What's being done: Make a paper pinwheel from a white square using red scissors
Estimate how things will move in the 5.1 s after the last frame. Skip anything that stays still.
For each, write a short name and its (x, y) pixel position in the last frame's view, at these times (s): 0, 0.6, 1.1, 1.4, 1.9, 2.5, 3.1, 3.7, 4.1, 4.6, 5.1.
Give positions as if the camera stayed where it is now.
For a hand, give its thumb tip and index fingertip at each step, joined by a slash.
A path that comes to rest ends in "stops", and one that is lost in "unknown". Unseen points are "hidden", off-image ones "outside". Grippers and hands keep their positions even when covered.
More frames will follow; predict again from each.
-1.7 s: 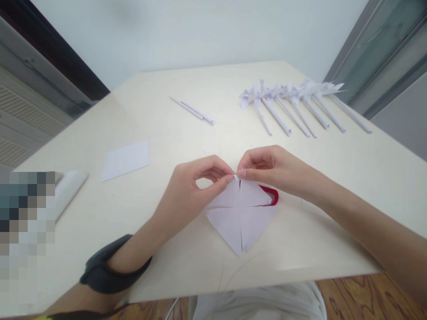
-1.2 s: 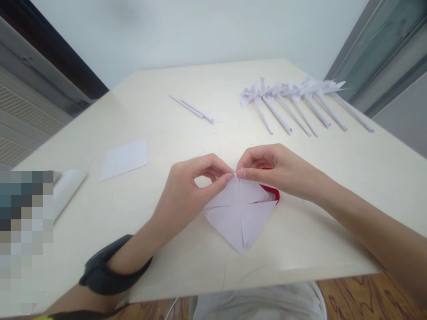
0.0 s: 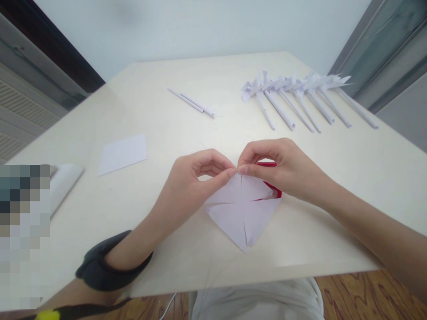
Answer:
white paper square with diagonal slits: (243, 203) (244, 200) (242, 202) (244, 200) (246, 195) (253, 210) (256, 218) (247, 209) (254, 207) (250, 225) (235, 234)
left hand: (234, 170)/(235, 174) (235, 169)/(234, 174) (231, 175)/(232, 176) (230, 173)/(230, 175) (233, 170)/(233, 173) (239, 177)/(239, 181) (241, 180)/(242, 182) (239, 174)/(240, 178) (242, 175)/(242, 178) (243, 181)/(244, 184) (241, 174)/(241, 177)
right hand: (245, 169)/(244, 177) (245, 167)/(244, 174) (244, 171)/(246, 178) (246, 166)/(243, 174) (242, 166)/(243, 174) (246, 179)/(245, 177) (246, 185)/(245, 178) (241, 181)/(245, 174) (247, 174)/(244, 173) (251, 185)/(246, 183) (243, 178)/(245, 177)

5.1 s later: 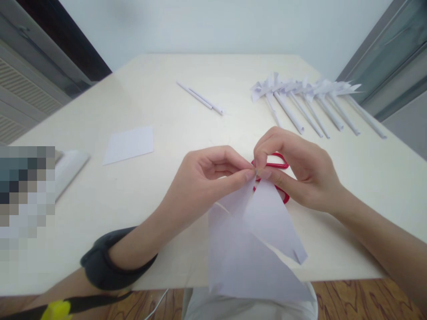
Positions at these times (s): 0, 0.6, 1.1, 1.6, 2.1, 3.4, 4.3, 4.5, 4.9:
white paper square with diagonal slits: (249, 231) (250, 227) (248, 222) (240, 213) (244, 209) (242, 205) (240, 207) (241, 197) (232, 173)
left hand: (256, 172)/(256, 175) (250, 170)/(255, 174) (253, 173)/(253, 177) (256, 178)/(254, 170) (251, 169)/(252, 177) (253, 174)/(255, 179) (254, 176)/(253, 180) (248, 163)/(245, 169) (230, 145)/(228, 146)
right hand: (259, 176)/(261, 176) (257, 171)/(260, 167) (262, 173)/(263, 171) (260, 167)/(265, 169) (263, 166)/(266, 173) (263, 173)/(261, 174) (266, 171)/(262, 178) (266, 163)/(260, 160) (264, 169)/(265, 174)

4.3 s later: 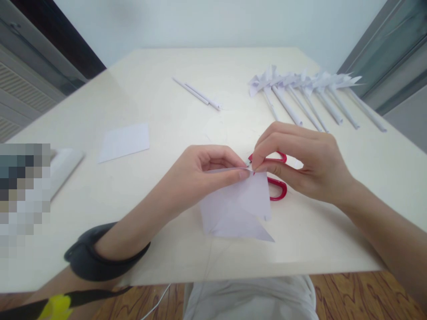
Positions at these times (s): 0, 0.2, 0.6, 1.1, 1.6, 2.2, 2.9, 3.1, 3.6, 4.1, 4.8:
white paper square with diagonal slits: (235, 203) (237, 192) (228, 169) (236, 173) (241, 187) (240, 191) (236, 190) (237, 194) (237, 198) (233, 197) (234, 196)
left hand: (250, 171)/(249, 176) (243, 158)/(241, 164) (224, 139)/(223, 141) (228, 151)/(230, 139) (235, 168)/(240, 152) (242, 172)/(243, 164) (240, 163)/(243, 164) (242, 167)/(243, 163) (243, 171)/(243, 164) (240, 165)/(242, 162) (243, 166)/(239, 158)
right hand: (261, 165)/(257, 173) (261, 157)/(255, 154) (261, 164)/(262, 169) (263, 160)/(265, 164) (262, 163)/(261, 158) (253, 164)/(255, 162) (255, 165)/(255, 161) (254, 166)/(253, 162) (253, 167)/(253, 163) (252, 161)/(247, 159) (255, 161)/(249, 163)

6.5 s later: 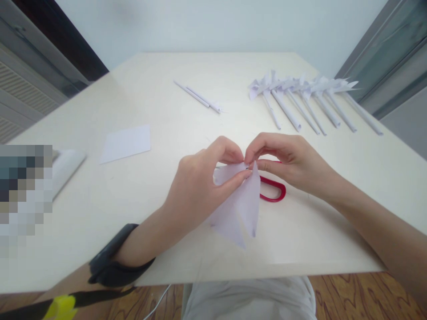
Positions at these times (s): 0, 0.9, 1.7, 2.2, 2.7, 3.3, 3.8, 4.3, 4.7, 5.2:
white paper square with diagonal slits: (236, 200) (236, 196) (233, 195) (232, 194) (244, 204) (248, 195) (249, 211) (246, 216) (245, 216) (242, 216)
left hand: (246, 172)/(242, 163) (242, 168)/(245, 169) (240, 168)/(244, 171) (243, 169)/(245, 171) (247, 160)/(252, 171) (242, 166)/(249, 161) (247, 180)/(255, 176) (247, 191)/(257, 191) stops
right hand: (257, 165)/(248, 167) (261, 162)/(252, 168) (255, 160)/(250, 161) (258, 159)/(259, 161) (274, 165)/(277, 173) (269, 162)/(268, 167) (269, 178)/(263, 185) (270, 189)/(270, 191) (264, 196)/(262, 197) (268, 195)/(265, 198)

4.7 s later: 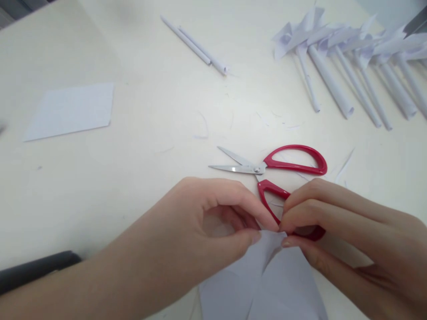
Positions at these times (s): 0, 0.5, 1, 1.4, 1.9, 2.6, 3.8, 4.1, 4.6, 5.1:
white paper square with diagonal slits: (258, 286) (252, 283) (244, 286) (245, 289) (242, 296) (235, 293) (233, 300) (238, 297) (249, 303) (252, 304)
left hand: (261, 232)/(287, 238) (260, 228)/(284, 232) (257, 230)/(281, 230) (258, 229)/(277, 227) (257, 233)/(272, 216) (257, 232)/(274, 226) (284, 253)/(304, 253) (286, 261)/(298, 246) (284, 260)/(287, 239) (288, 237)/(279, 216)
right hand: (293, 239)/(291, 243) (301, 237)/(294, 244) (308, 225)/(295, 220) (302, 214)/(298, 217) (300, 218)/(294, 217) (295, 242)/(292, 245) (303, 238)/(297, 253) (301, 231)/(296, 231) (305, 234)/(292, 226) (309, 242)/(296, 226)

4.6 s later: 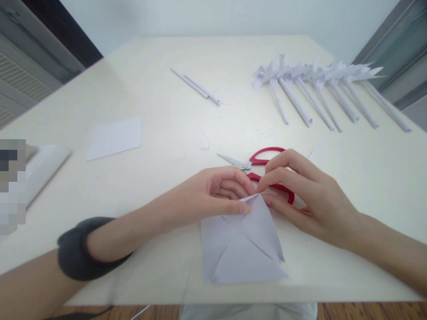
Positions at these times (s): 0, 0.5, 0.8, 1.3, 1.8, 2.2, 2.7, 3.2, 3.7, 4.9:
white paper square with diagonal slits: (238, 236) (239, 235) (236, 205) (235, 196) (238, 219) (239, 243) (252, 242) (259, 245) (261, 257) (227, 241)
left hand: (256, 208)/(259, 199) (257, 196)/(255, 189) (237, 172)/(235, 163) (229, 165)/(229, 152) (248, 205)/(254, 188) (252, 210)/(254, 199) (260, 210)/(264, 202) (260, 210)/(265, 204) (262, 214)/(265, 209) (243, 189)/(246, 190)
right hand: (269, 196)/(263, 193) (272, 200)/(262, 190) (285, 191)/(277, 196) (276, 185)/(283, 201) (268, 193)/(273, 205) (266, 191)/(272, 206) (277, 187)/(275, 189) (278, 206)/(269, 196) (272, 206)/(275, 210) (277, 187)/(267, 173)

